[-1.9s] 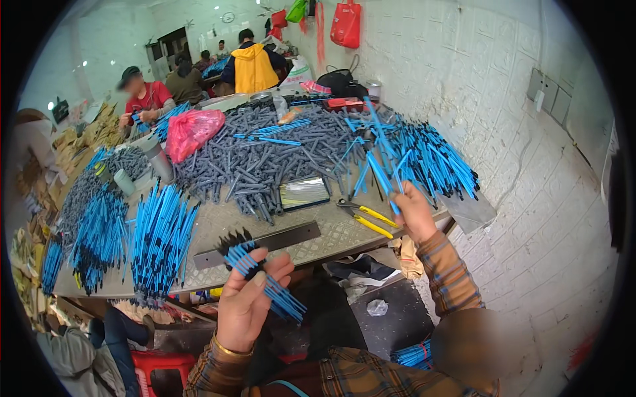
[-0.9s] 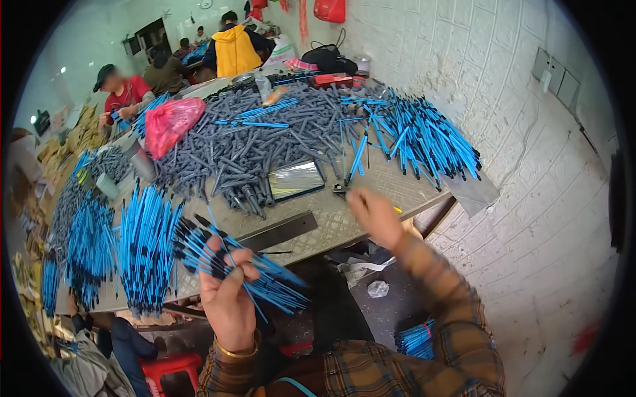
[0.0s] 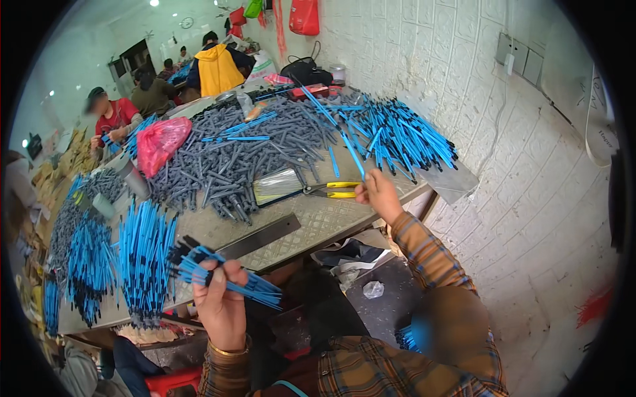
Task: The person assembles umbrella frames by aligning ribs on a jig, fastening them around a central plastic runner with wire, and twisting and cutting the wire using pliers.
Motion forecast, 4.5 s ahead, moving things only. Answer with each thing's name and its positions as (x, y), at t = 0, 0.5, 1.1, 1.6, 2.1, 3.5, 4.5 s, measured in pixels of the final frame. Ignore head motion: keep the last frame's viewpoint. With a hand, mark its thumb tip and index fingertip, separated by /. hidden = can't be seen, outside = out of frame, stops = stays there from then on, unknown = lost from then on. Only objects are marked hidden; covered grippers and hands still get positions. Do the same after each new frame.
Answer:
bundle of blue umbrella ribs: (221, 275) (219, 264) (211, 249) (246, 265) (212, 283) (190, 334) (212, 390)
blue folding umbrella rib: (343, 136) (299, 212) (306, 266) (278, 278) (224, 291) hidden hidden
left hand: (215, 272)/(212, 262) (217, 252)/(220, 239) (221, 238)/(219, 226) (257, 273)/(259, 259) (204, 266)/(200, 250) (169, 304)/(173, 285) (240, 348)/(253, 337)
right hand: (365, 176)/(361, 181) (369, 194)/(362, 193) (332, 187)/(331, 190) (295, 204)/(293, 204) (294, 313)/(286, 278) (259, 339)/(227, 302) (271, 371)/(230, 335)

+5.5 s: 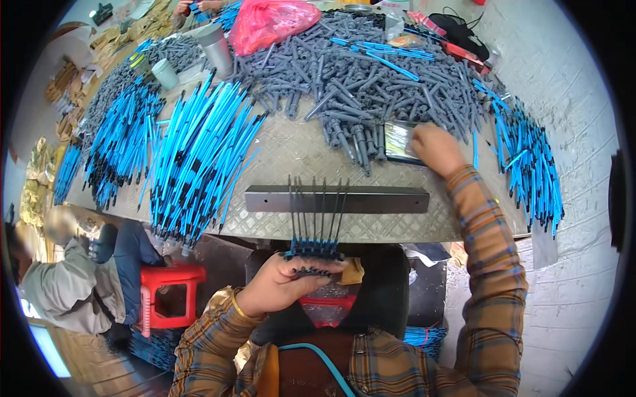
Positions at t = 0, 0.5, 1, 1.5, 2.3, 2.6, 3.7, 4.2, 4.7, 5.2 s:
bundle of blue umbrella ribs: (316, 253) (316, 236) (312, 234) (311, 232) (309, 234) (308, 235) (312, 237) stops
thin metal wire: hidden hidden hidden hidden (332, 233) (331, 233) (326, 237) (323, 245) stops
left hand: (325, 283)/(338, 267) (327, 257)/(337, 240) (322, 252)/(331, 238) (322, 254)/(332, 240) (321, 249)/(331, 234) (322, 251)/(330, 238) (326, 255)/(337, 243) (327, 258)/(339, 244) (327, 260)/(340, 246) (326, 263)/(341, 248)
right hand: (416, 138)/(417, 134) (415, 132)/(417, 130) (411, 127)/(412, 124) (414, 127)/(410, 121) (354, 241)/(341, 228) (356, 242)/(340, 228) (361, 250)/(341, 236) (362, 255)/(346, 244) (351, 255)/(345, 250) (350, 256)/(348, 250)

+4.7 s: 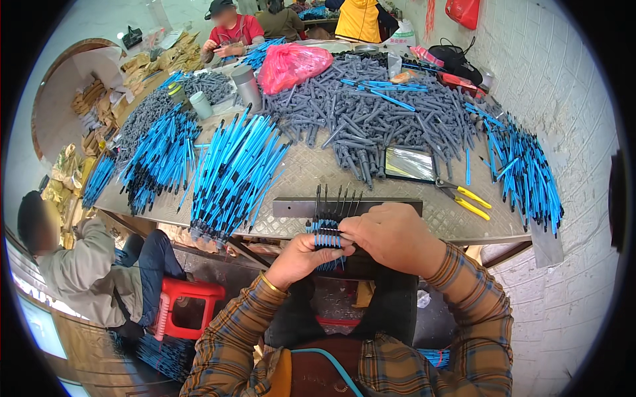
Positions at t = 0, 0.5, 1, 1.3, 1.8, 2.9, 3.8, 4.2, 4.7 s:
right hand: (354, 239)/(349, 234) (353, 240)/(351, 234) (333, 238)/(335, 229) (320, 237)/(325, 230) (401, 160)/(403, 159) (408, 152)/(411, 151) (407, 162)/(410, 159) (408, 160)/(410, 158) (375, 209)/(374, 205)

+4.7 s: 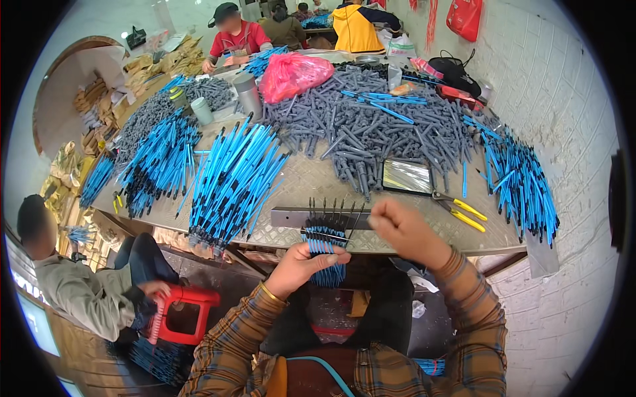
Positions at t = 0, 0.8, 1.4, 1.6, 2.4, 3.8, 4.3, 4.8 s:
thin metal wire: (325, 235) (326, 235) (325, 236) (325, 237) (329, 244) (335, 247) stops
thin metal wire: (360, 212) (354, 226) (355, 227) (353, 227) (348, 235) (337, 230) (325, 237) hidden
left hand: (334, 258)/(342, 251) (335, 258)/(344, 251) (335, 259)/(344, 252) (334, 260)/(342, 253) (335, 263)/(345, 255) (342, 268)/(352, 262) stops
right hand: (374, 220)/(373, 216) (379, 235)/(370, 222) (381, 234)/(374, 226) (377, 239)/(372, 227) (370, 250)/(361, 234) (355, 241)/(346, 220) (350, 238)/(339, 226) (346, 239)/(336, 225)

